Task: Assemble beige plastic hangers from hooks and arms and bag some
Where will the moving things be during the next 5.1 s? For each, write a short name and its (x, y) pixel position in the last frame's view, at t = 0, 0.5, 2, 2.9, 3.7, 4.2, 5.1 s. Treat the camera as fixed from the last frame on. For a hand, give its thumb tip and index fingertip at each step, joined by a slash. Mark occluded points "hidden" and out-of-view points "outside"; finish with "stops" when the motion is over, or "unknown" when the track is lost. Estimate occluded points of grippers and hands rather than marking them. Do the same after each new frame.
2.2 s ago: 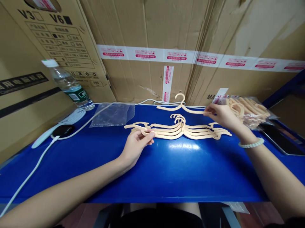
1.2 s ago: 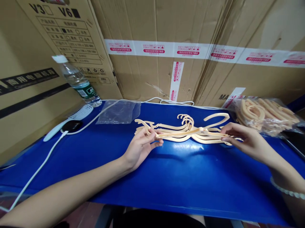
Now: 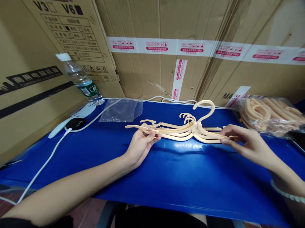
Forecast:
beige folding plastic hanger: (195, 125) (196, 129) (187, 122) (188, 122) (188, 122) (189, 120) (192, 121)
beige folding plastic hanger: (193, 136) (193, 136) (189, 120) (192, 124) (193, 128) (192, 139) (192, 139)
beige folding plastic hanger: (192, 132) (192, 132) (189, 117) (192, 120) (192, 124) (192, 132) (192, 132)
bunch of beige plastic hangers: (190, 127) (190, 127) (188, 114) (190, 116) (190, 117) (190, 120) (190, 120)
left hand: (160, 130)/(151, 132) (177, 182)/(188, 174) (172, 147)/(174, 133) (171, 139)/(173, 127) (162, 134)/(164, 125) (171, 146)/(174, 140) (165, 137)/(165, 119)
right hand: (221, 140)/(222, 137) (231, 145)/(234, 144) (216, 131)/(211, 125) (224, 126)/(220, 123) (216, 132)/(211, 127) (217, 133)/(219, 134) (221, 138)/(224, 138)

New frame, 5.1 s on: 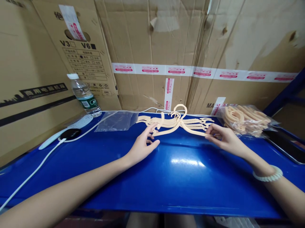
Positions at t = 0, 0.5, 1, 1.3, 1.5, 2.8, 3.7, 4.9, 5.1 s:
beige folding plastic hanger: (180, 124) (176, 126) (177, 122) (179, 139) (179, 154) (179, 145) (177, 148) (173, 146) (173, 146)
left hand: (158, 140)/(157, 124) (155, 134)/(159, 129) (158, 135)/(158, 128) (160, 134)/(158, 126) (167, 141)/(165, 128) (173, 153)/(177, 135) (164, 150)/(168, 144) (158, 145)/(167, 147) (159, 145)/(165, 147)
right hand: (205, 135)/(209, 137) (205, 135)/(201, 135) (204, 133)/(202, 124) (204, 132)/(201, 125) (194, 139)/(197, 131) (188, 154)/(179, 141) (182, 163)/(176, 139) (201, 139)/(192, 134) (204, 135)/(198, 127)

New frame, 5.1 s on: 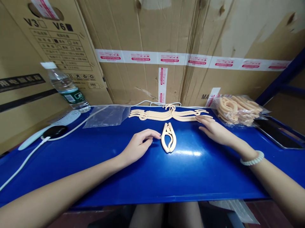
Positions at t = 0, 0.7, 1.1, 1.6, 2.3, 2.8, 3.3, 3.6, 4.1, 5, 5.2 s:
beige folding plastic hanger: (172, 117) (173, 118) (177, 118) (179, 111) (179, 112) (171, 116) (170, 115) (169, 113) (172, 133) (171, 143) (171, 138)
left hand: (153, 138)/(160, 139) (153, 138)/(160, 140) (154, 139)/(160, 139) (153, 133)/(153, 128) (149, 128)/(137, 111) (151, 129)/(154, 120) (151, 129)/(153, 120) (150, 128)/(153, 120) (154, 128)/(149, 118) (164, 141)/(164, 136) (164, 140)/(164, 131)
right hand: (199, 126)/(193, 119) (198, 125)/(191, 121) (198, 124)/(195, 124) (199, 123)/(201, 123) (198, 125)/(202, 125) (195, 130)/(191, 126) (201, 122)/(198, 121) (199, 123)/(194, 113) (199, 121)/(195, 116) (181, 149)/(170, 137) (183, 147)/(172, 134)

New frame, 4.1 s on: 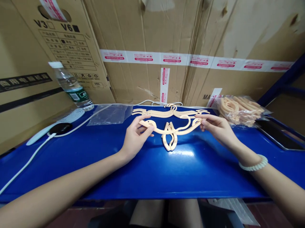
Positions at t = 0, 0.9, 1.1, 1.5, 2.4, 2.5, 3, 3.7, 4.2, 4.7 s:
beige folding plastic hanger: (170, 140) (170, 140) (170, 140) (167, 138) (166, 133) stops
beige folding plastic hanger: (173, 132) (173, 141) (173, 136) (180, 134) stops
left hand: (156, 127)/(151, 117) (165, 139)/(165, 134) (165, 139)/(166, 130) (166, 147)/(173, 128) (168, 162)/(173, 146) (167, 159)/(172, 144) (164, 152)/(168, 145) (162, 147)/(167, 139) (154, 137)/(159, 133) (155, 137)/(159, 134)
right hand: (200, 121)/(196, 116) (182, 147)/(171, 136) (184, 146)/(173, 133) (188, 143)/(177, 131) (183, 148)/(177, 127) (185, 147)/(178, 129) (188, 145)/(179, 138) (188, 142)/(179, 134) (191, 136)/(183, 130) (196, 129)/(194, 117)

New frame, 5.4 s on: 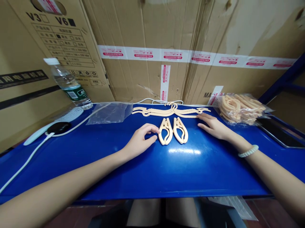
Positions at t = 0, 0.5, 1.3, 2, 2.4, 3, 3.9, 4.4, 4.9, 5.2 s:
beige folding plastic hanger: (174, 113) (175, 114) (177, 111) (184, 100) (173, 110) (172, 111) (178, 128) (175, 139) (174, 145) (178, 139)
left hand: (156, 136)/(160, 134) (157, 136)/(160, 134) (155, 133)/(157, 128) (150, 123)/(144, 110) (154, 126)/(157, 117) (153, 124)/(157, 119) (159, 129)/(156, 122) (165, 133)/(160, 119) (167, 135)/(162, 134) (169, 143)/(170, 134)
right hand: (198, 124)/(195, 118) (199, 123)/(196, 118) (200, 120)/(200, 121) (205, 117)/(202, 114) (202, 124)/(197, 120) (210, 120)/(198, 115) (209, 115)/(205, 113) (189, 135)/(188, 133) (184, 148)/(176, 143) (185, 142)/(177, 138)

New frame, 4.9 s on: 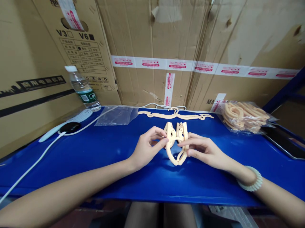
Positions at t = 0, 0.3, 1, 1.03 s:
beige folding plastic hanger: (177, 148) (180, 143) (182, 138) (182, 138)
left hand: (170, 139)/(165, 138) (171, 147)/(173, 138) (174, 151)/(179, 131) (174, 151)/(179, 131)
right hand: (186, 152)/(178, 147) (186, 146)/(179, 143) (192, 140)/(185, 143) (192, 140)/(186, 143)

